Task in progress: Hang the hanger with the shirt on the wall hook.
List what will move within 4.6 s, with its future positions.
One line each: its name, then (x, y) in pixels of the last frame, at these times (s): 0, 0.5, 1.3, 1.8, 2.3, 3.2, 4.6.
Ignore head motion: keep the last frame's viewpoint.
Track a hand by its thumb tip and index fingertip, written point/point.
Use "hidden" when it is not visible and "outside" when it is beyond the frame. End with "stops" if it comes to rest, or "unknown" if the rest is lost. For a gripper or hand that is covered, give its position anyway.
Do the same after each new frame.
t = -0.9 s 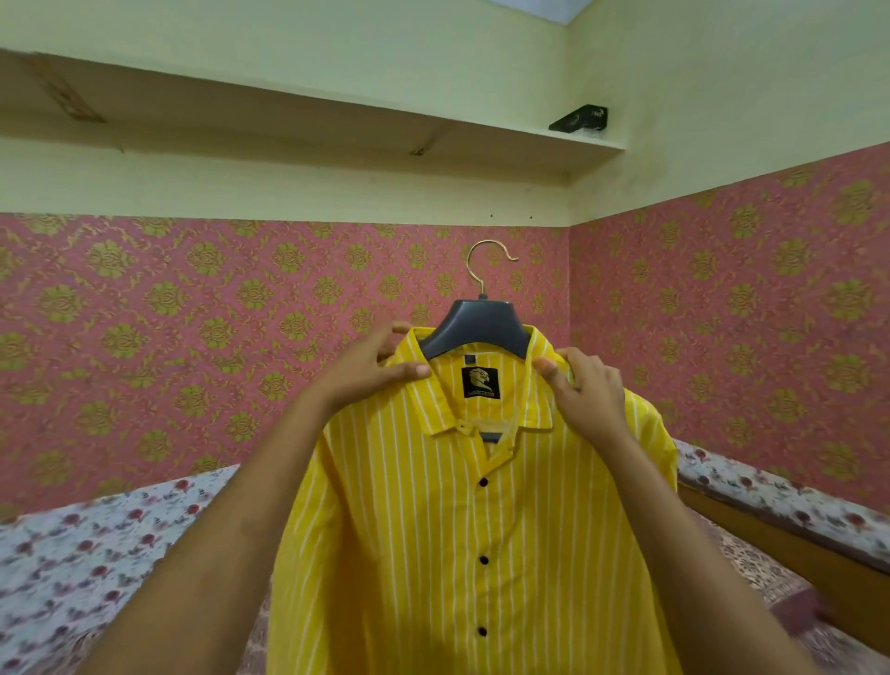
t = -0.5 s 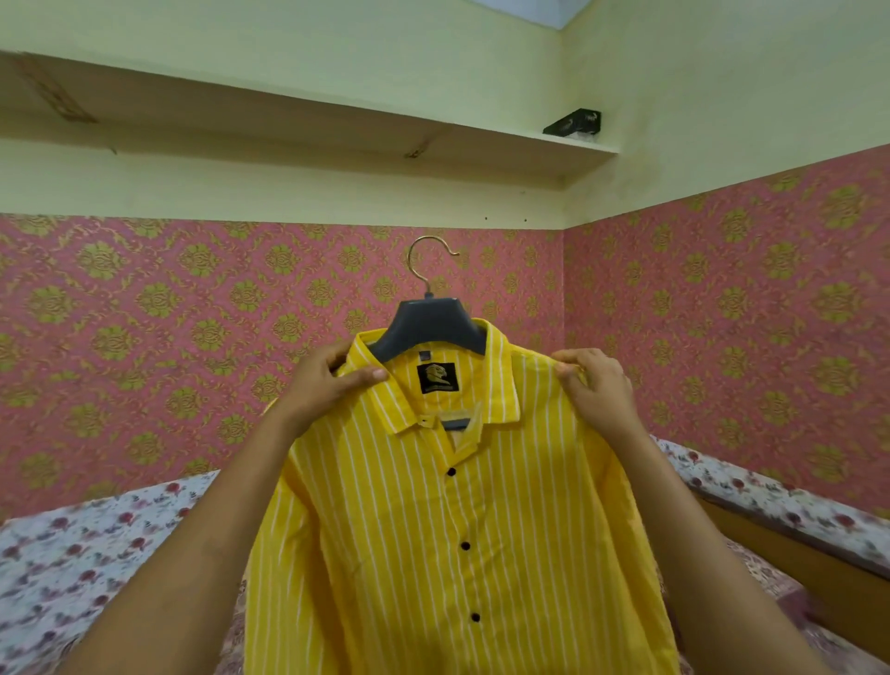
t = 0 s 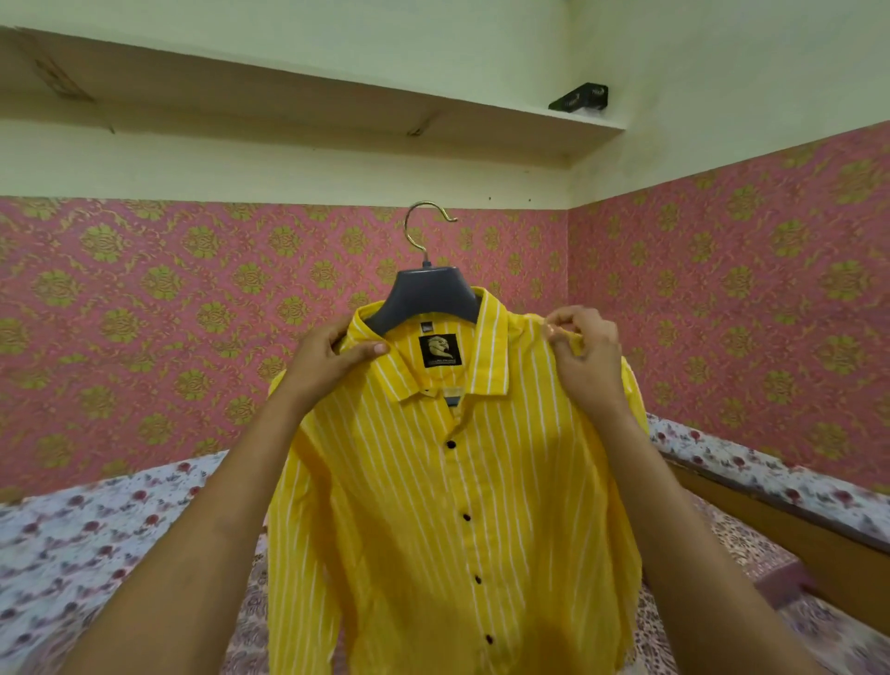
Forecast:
yellow striped shirt on a black hanger: (456, 473) (454, 494) (490, 515) (493, 525) (491, 531) (439, 524) (468, 526)
left hand: (390, 345)/(385, 322) (403, 363)/(399, 350) (309, 377)/(310, 385) (315, 428)/(309, 426) (296, 432)/(304, 433) (415, 369)/(372, 385) (396, 385)/(384, 386)
right hand: (547, 327)/(541, 327) (497, 348)/(523, 373) (530, 342)/(563, 376) (531, 349)/(567, 379) (518, 360)/(554, 378) (474, 430)/(505, 335) (503, 378)/(538, 382)

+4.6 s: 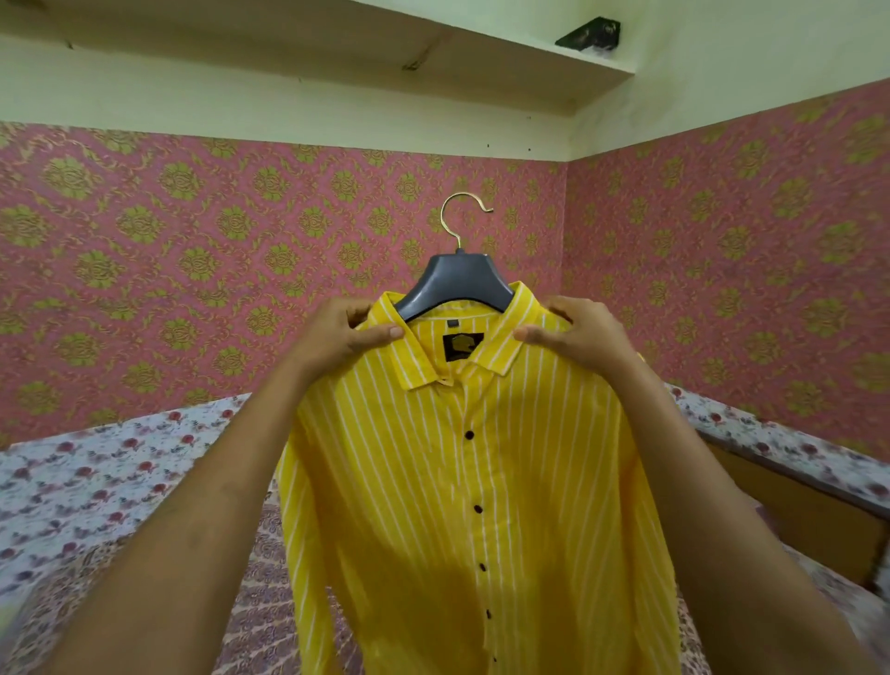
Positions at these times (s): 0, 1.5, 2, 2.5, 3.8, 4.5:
yellow striped shirt on a black hanger: (473, 470) outside hidden hidden hidden hidden
left hand: (404, 332)/(388, 334) outside unknown

